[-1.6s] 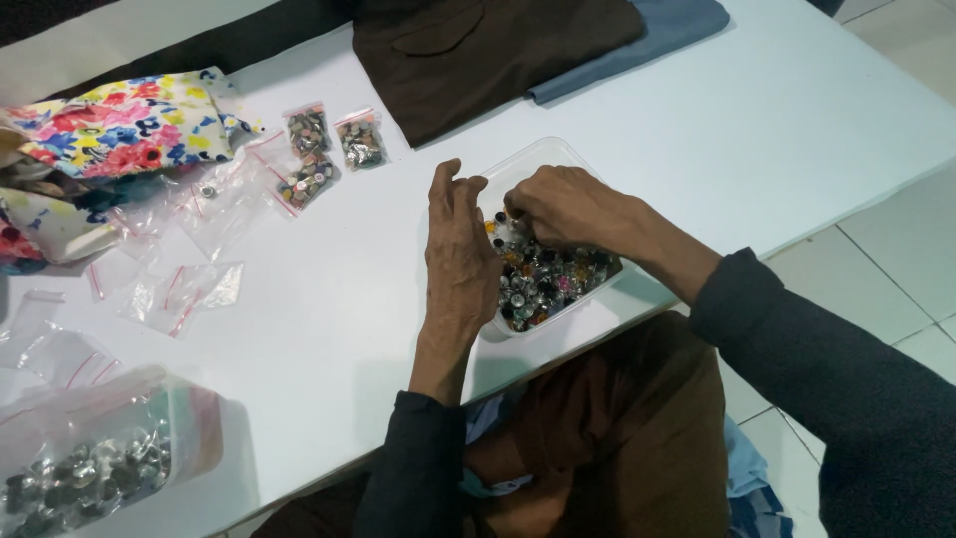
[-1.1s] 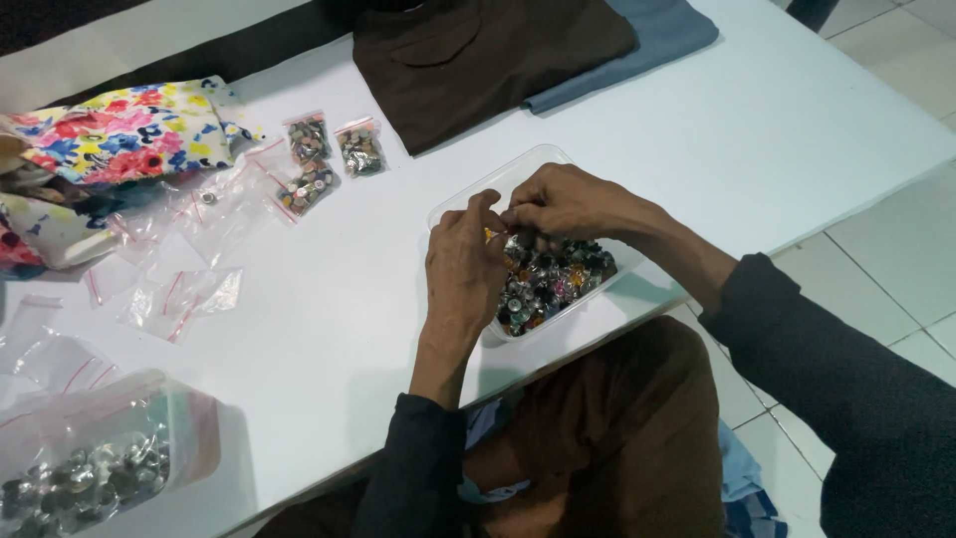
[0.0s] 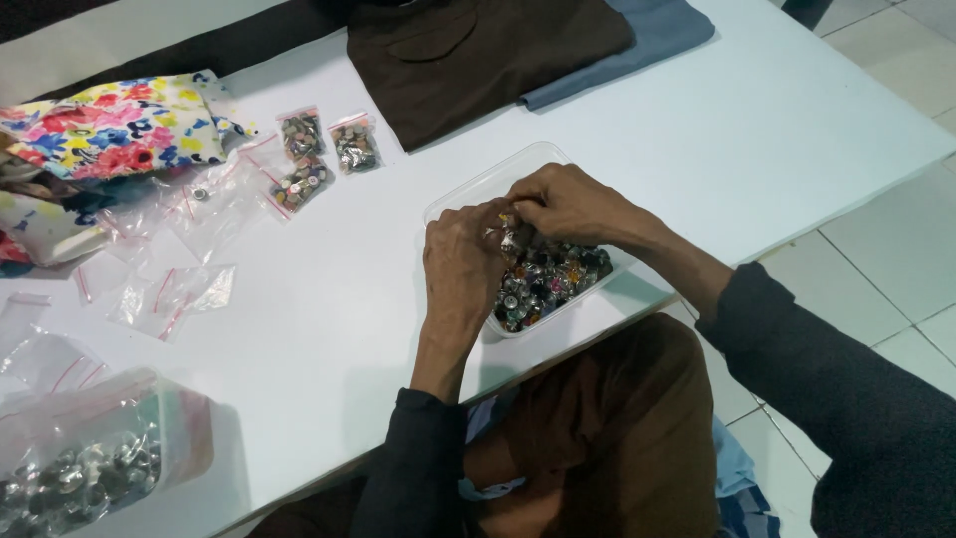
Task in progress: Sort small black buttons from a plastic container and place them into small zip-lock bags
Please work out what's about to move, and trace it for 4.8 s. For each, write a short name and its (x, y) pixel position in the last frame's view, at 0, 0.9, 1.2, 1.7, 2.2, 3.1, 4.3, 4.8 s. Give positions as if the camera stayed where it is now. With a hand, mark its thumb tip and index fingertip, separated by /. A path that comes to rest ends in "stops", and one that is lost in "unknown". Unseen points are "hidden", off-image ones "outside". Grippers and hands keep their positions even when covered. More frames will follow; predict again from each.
small dark round button: hidden hidden (481, 196) (476, 194) (483, 198) (471, 197) (461, 194) (472, 198)
left hand: (495, 236)/(507, 205) (484, 216)/(488, 195) (479, 210)/(481, 193) (474, 208)/(478, 189) (477, 209)/(486, 190) (467, 212)/(470, 193) (456, 207)/(461, 196) (466, 207)/(472, 202)
right hand: (518, 208)/(500, 213) (508, 208)/(518, 215) (499, 217)/(514, 219) (501, 200)/(496, 205) (532, 211)/(516, 213) (491, 201)/(495, 208) (502, 226)/(491, 233) (509, 221)/(495, 202)

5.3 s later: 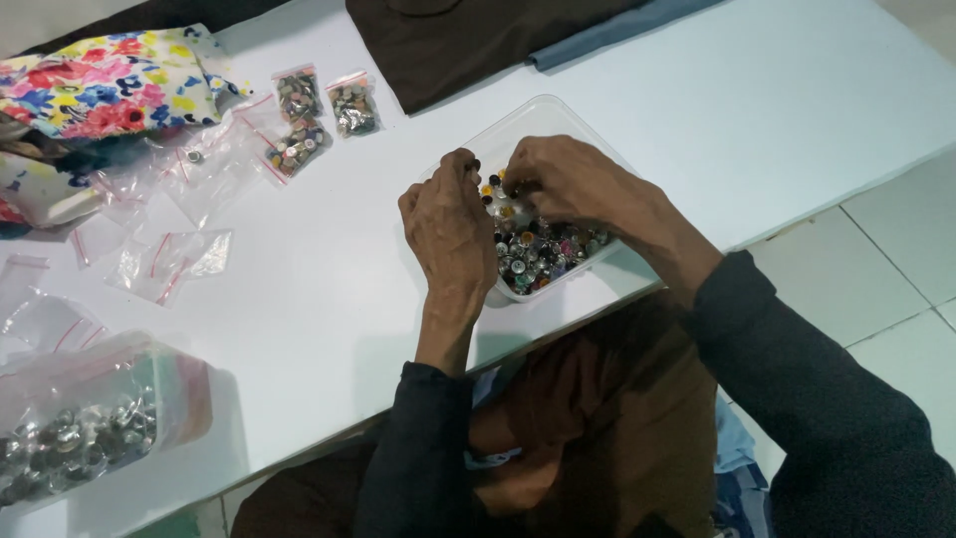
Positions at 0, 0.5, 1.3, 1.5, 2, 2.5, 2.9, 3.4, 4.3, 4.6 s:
small dark round button: (475, 164) (473, 167) (489, 176) (488, 180) (490, 167) (494, 166) (493, 169) (493, 170) (503, 173) (454, 187)
small dark round button: hidden hidden hidden hidden hidden hidden hidden hidden (513, 179) (463, 192)
left hand: (470, 176)/(474, 168) (469, 176)/(473, 171) (484, 189)/(492, 184) (480, 194)/(490, 184) (483, 179)/(490, 164) (488, 178)/(493, 171) (487, 181)/(491, 171) (488, 180)/(493, 172) (505, 190)/(502, 173) (455, 197)/(450, 182)
right hand: (520, 196)/(505, 184) (519, 201)/(504, 180) (559, 202)/(542, 197) (559, 209)/(539, 198) (540, 232)/(525, 224) (541, 217)/(521, 213) (544, 230)/(532, 229) (541, 244)/(544, 228) (526, 190)/(516, 175) (476, 203)/(459, 189)

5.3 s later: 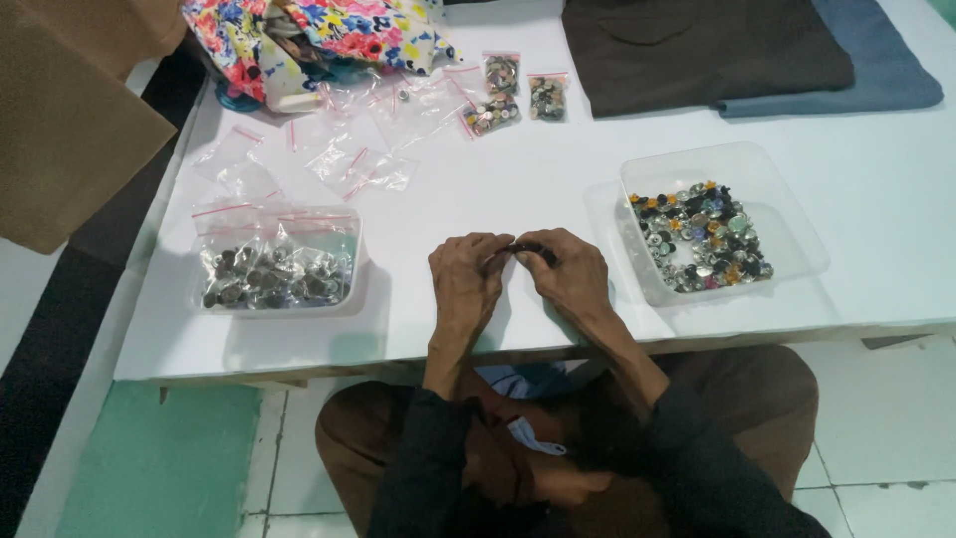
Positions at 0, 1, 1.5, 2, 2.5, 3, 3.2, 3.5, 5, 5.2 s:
left hand: (505, 257)/(511, 241) (507, 263)/(507, 228) (659, 226)/(694, 199) (646, 236)/(685, 209) (681, 230)/(691, 210) (669, 207)/(679, 200) (678, 208)/(686, 201) (678, 211)/(690, 203) (681, 221)/(689, 213) (678, 221)/(686, 213)
right hand: (521, 253)/(522, 238) (529, 251)/(537, 218) (681, 227)/(675, 213) (692, 256)/(682, 247) (706, 217)/(698, 216) (691, 252)/(674, 235) (691, 275)/(667, 258) (717, 257)/(688, 243) (703, 271)/(692, 265) (704, 272)/(697, 266)

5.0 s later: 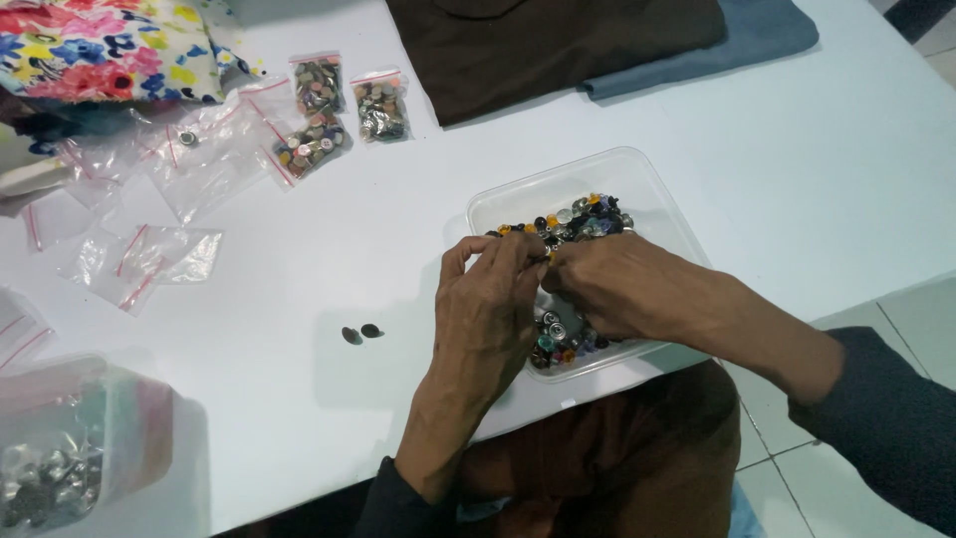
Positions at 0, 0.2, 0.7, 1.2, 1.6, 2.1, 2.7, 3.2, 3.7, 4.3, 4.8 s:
small dark round button: (541, 256) (541, 257) (542, 247) (553, 246) (482, 326) (347, 352) (344, 350) (341, 346) (339, 348) (350, 348) (350, 348)
small dark round button: hidden hidden (581, 255) (567, 247) (497, 329) (365, 344) (363, 336) (353, 343) stops
left hand: (538, 269)/(545, 259) (536, 268)/(542, 259) (536, 266)/(544, 257) (551, 259)/(553, 248) (469, 342)/(467, 332) (341, 364)/(337, 354) (340, 363)/(326, 330) (350, 359)/(332, 332) (343, 364)/(328, 334) (350, 364)/(303, 333) (546, 284)/(566, 264)
right hand: (588, 302)/(575, 296) (591, 300)/(582, 293) (590, 255)/(565, 249) (579, 257)/(558, 236) (502, 353)/(485, 313) (368, 354)/(354, 345) (363, 347)/(366, 304) (359, 354)/(351, 324) (363, 350)/(356, 325) (367, 367)/(362, 323) (582, 294)/(570, 280)

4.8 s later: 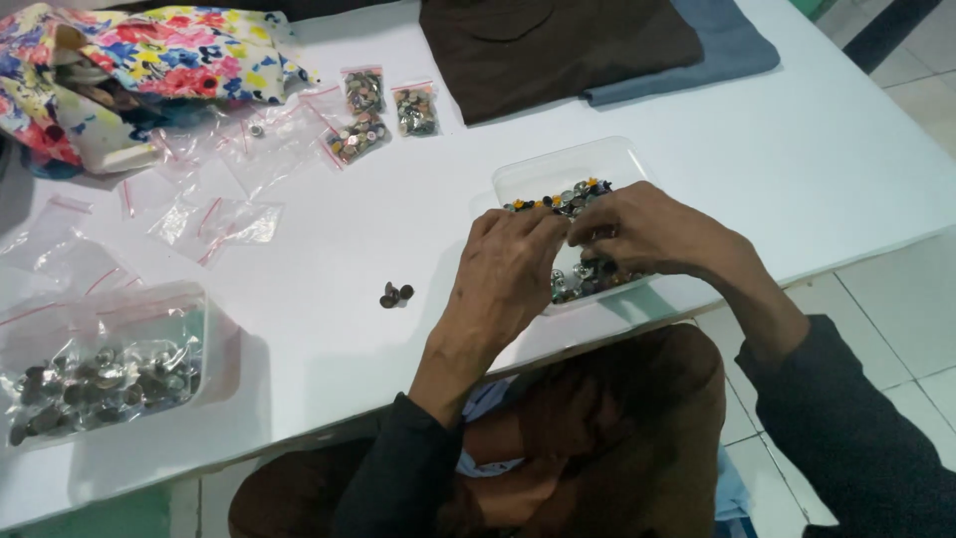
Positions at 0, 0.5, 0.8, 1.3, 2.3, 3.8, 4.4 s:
small dark round button: hidden hidden (563, 226) (565, 230) (568, 224) (390, 311) (388, 311)
small dark round button: hidden hidden hidden hidden (580, 224) (404, 309) (398, 311)
left hand: (553, 243)/(569, 227) (538, 238)/(549, 218) (560, 237)/(565, 215) (554, 243)/(566, 234) (562, 230)/(571, 225) (387, 320)/(371, 304) (390, 320)/(371, 304)
right hand: (582, 251)/(572, 243) (571, 227)/(570, 227) (577, 225)/(563, 229) (595, 240)/(575, 234) (583, 231)/(575, 222) (411, 313)/(411, 296) (408, 306)/(403, 295)

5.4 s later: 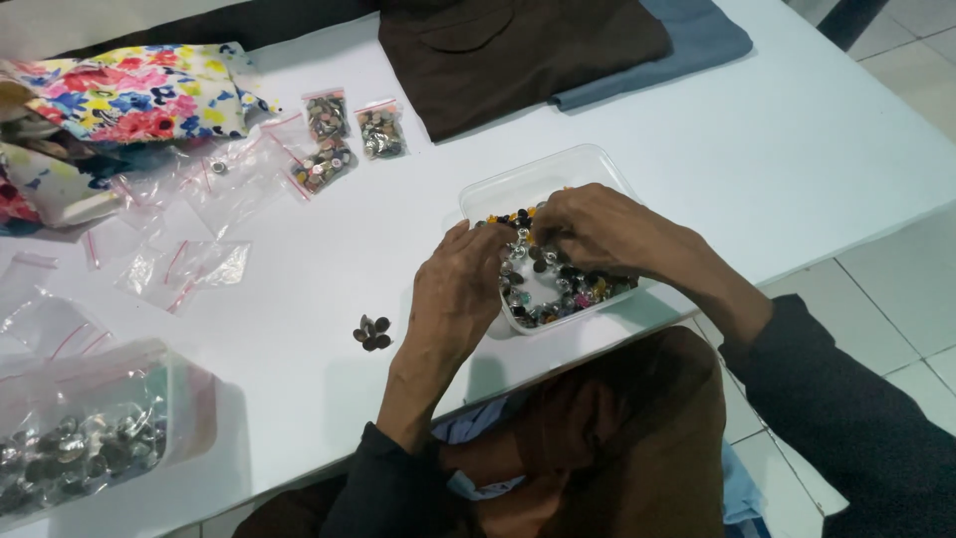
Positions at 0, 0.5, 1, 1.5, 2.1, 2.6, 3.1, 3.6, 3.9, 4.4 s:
left hand: (498, 255)/(513, 238) (508, 250)/(521, 235) (522, 249)/(526, 235) (515, 239)/(518, 227) stops
right hand: (556, 243)/(537, 240) (550, 250)/(536, 253) (540, 229)/(529, 243) (550, 260)/(554, 256) (549, 249)/(532, 240) (553, 257)/(546, 257) (557, 261)/(541, 254) (567, 271)/(566, 266) (563, 247)/(558, 245) (567, 244)/(553, 234)

